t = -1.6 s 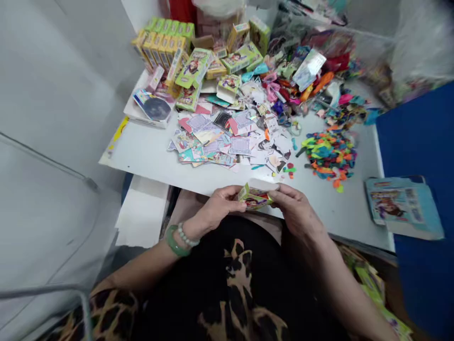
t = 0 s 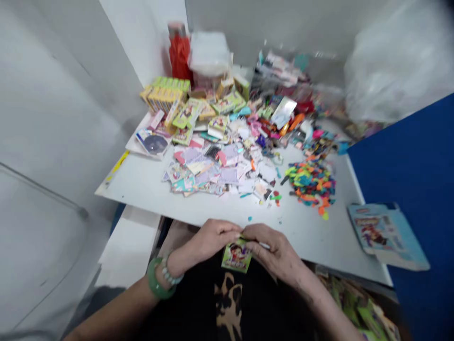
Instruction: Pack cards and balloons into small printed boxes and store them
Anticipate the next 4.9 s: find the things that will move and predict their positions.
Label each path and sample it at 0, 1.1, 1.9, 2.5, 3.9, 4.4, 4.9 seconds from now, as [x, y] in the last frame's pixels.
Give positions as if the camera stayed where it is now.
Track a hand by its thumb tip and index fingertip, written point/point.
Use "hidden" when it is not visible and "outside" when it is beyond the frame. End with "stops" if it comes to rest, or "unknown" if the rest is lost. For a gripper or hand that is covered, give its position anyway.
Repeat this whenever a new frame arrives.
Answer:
small green printed box: [237, 255] [253, 253] [249, 258] [287, 250] hidden hidden hidden
left hand: [242, 235]/[246, 237] [259, 241]/[256, 236] [252, 248]/[256, 242] [260, 233]/[259, 219] [270, 237]/[269, 229] [267, 237]/[267, 233] [222, 196]/[225, 195]
right hand: [249, 239]/[242, 242] [260, 244]/[253, 248] [258, 249]/[251, 248] [305, 255]/[294, 243] outside outside unknown

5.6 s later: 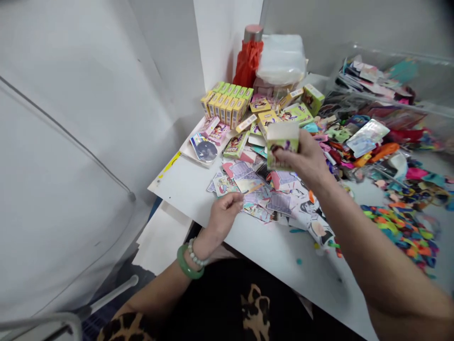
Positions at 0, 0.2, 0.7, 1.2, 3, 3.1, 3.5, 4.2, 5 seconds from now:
small green printed box: [282, 147] [265, 213] [254, 219] [257, 223] [261, 233] [261, 233] [263, 233] [263, 238] [257, 242]
black card with red mark: [270, 167] [270, 167] [275, 177] [281, 188] hidden [294, 181] [285, 206] [281, 211] [283, 241]
left hand: [247, 204]/[245, 197] [263, 215]/[260, 198] [255, 226]/[249, 215] [256, 231]/[251, 222] [259, 239]/[255, 227] [261, 239]/[256, 226] [261, 240]/[256, 229] [262, 245]/[258, 231] [255, 247]/[251, 234]
right hand: [271, 151]/[275, 137] [268, 204]/[261, 192] [270, 175]/[267, 164] [293, 189]/[281, 184] unknown

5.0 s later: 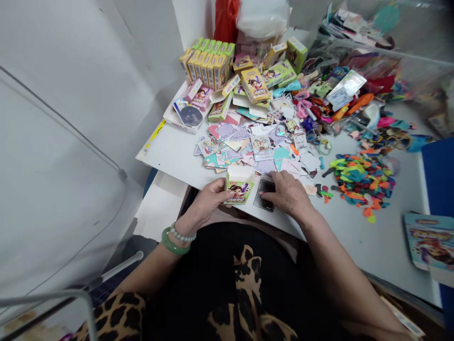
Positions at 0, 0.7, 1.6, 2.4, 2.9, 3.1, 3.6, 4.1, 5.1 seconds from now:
small green printed box: [239, 189] [256, 202] [257, 216] [261, 205] [275, 205] [280, 207] [277, 208] [277, 204] [276, 200]
black card with red mark: [265, 194] [272, 188] [283, 211] [267, 194] hidden hidden hidden hidden hidden
small white card: hidden hidden hidden hidden [291, 193] [305, 192] [287, 195] hidden hidden
left hand: [238, 193]/[235, 187] [256, 204]/[249, 201] [258, 219]/[256, 217] [264, 204]/[262, 198] [280, 209]/[276, 203] [281, 211]/[279, 203] [281, 212]/[279, 204] [277, 207]/[276, 199] [279, 205]/[278, 197]
right hand: [263, 192]/[266, 180] [286, 183]/[285, 188] [303, 210]/[299, 218] [311, 185]/[308, 192] [296, 193]/[289, 195] [312, 191]/[308, 192] [295, 197]/[286, 196] [332, 191]/[326, 191] [291, 199]/[278, 200]

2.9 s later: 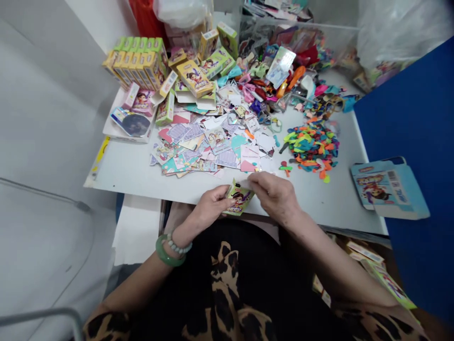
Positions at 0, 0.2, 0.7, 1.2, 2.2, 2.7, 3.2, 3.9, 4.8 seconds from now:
small green printed box: [238, 198] [243, 198] [240, 200] [241, 197] [238, 193] [225, 172] [223, 174] [218, 185] [216, 178]
small white card: [248, 183] [259, 179] [245, 185] hidden hidden hidden hidden hidden hidden
pale green ring trinket: [275, 124] [275, 124] [275, 124] [275, 124] [275, 124] [269, 118] [240, 153] hidden hidden
left hand: [241, 201]/[240, 195] [242, 203]/[243, 195] [242, 204]/[243, 195] [240, 200]/[241, 191] [241, 197]/[241, 189] [225, 179]/[225, 170] [222, 180]/[222, 171] [217, 187]/[219, 178] [213, 181]/[214, 172]
right hand: [252, 182]/[247, 185] [264, 176]/[262, 177] [252, 185]/[245, 187] [291, 167]/[287, 168] [252, 187]/[241, 192] [264, 123]/[263, 122] [245, 149]/[241, 147] [230, 190]/[215, 173] unknown

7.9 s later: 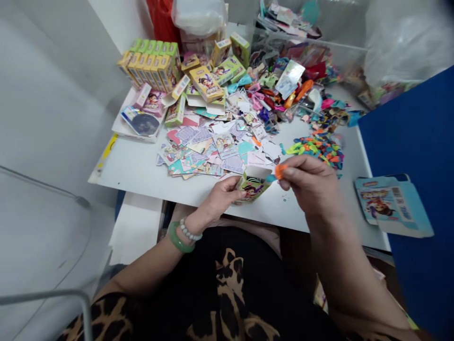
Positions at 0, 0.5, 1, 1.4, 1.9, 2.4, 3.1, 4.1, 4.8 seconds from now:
small green printed box: [254, 186] [245, 192] [244, 195] [244, 195] [237, 189] [237, 210] [230, 231] [240, 231] [239, 228]
orange and blue balloons: [277, 173] [249, 181] [246, 184] hidden hidden hidden hidden hidden hidden
left hand: [250, 194]/[249, 182] [245, 199]/[245, 191] [245, 199]/[244, 189] [244, 200]/[245, 189] [241, 197]/[242, 185] [231, 203]/[242, 207] [232, 208]/[234, 212] [242, 217]/[243, 223] [239, 218]/[242, 217]
right hand: [279, 171]/[279, 173] [257, 181]/[247, 183] [249, 182]/[245, 184] [254, 184]/[246, 186] [257, 192]/[243, 193] [245, 205]/[246, 202] [244, 219]/[232, 214] [248, 220]/[239, 225] [246, 224]/[238, 223]

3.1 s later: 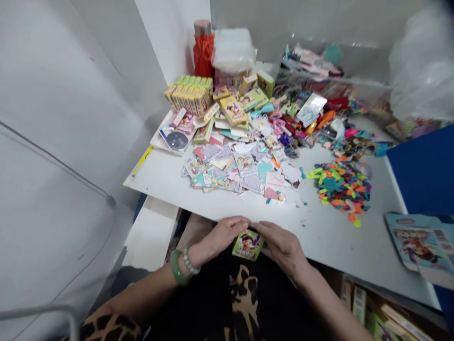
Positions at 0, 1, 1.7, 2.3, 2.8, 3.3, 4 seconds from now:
small green printed box: [248, 244] [259, 246] [257, 243] hidden hidden hidden hidden
small green printed box: [203, 133] [203, 133] [203, 133] [203, 133] [201, 130] [211, 158] [223, 173]
purple printed cards: hidden hidden hidden hidden hidden [229, 154] [251, 147]
left hand: [252, 221]/[252, 226] [261, 232]/[262, 238] [258, 233]/[260, 232] [258, 217]/[264, 208] [209, 140]/[204, 129] [200, 170]/[203, 160] [217, 185]/[215, 169]
right hand: [263, 234]/[251, 227] [267, 236]/[258, 240] [265, 239]/[256, 238] unknown

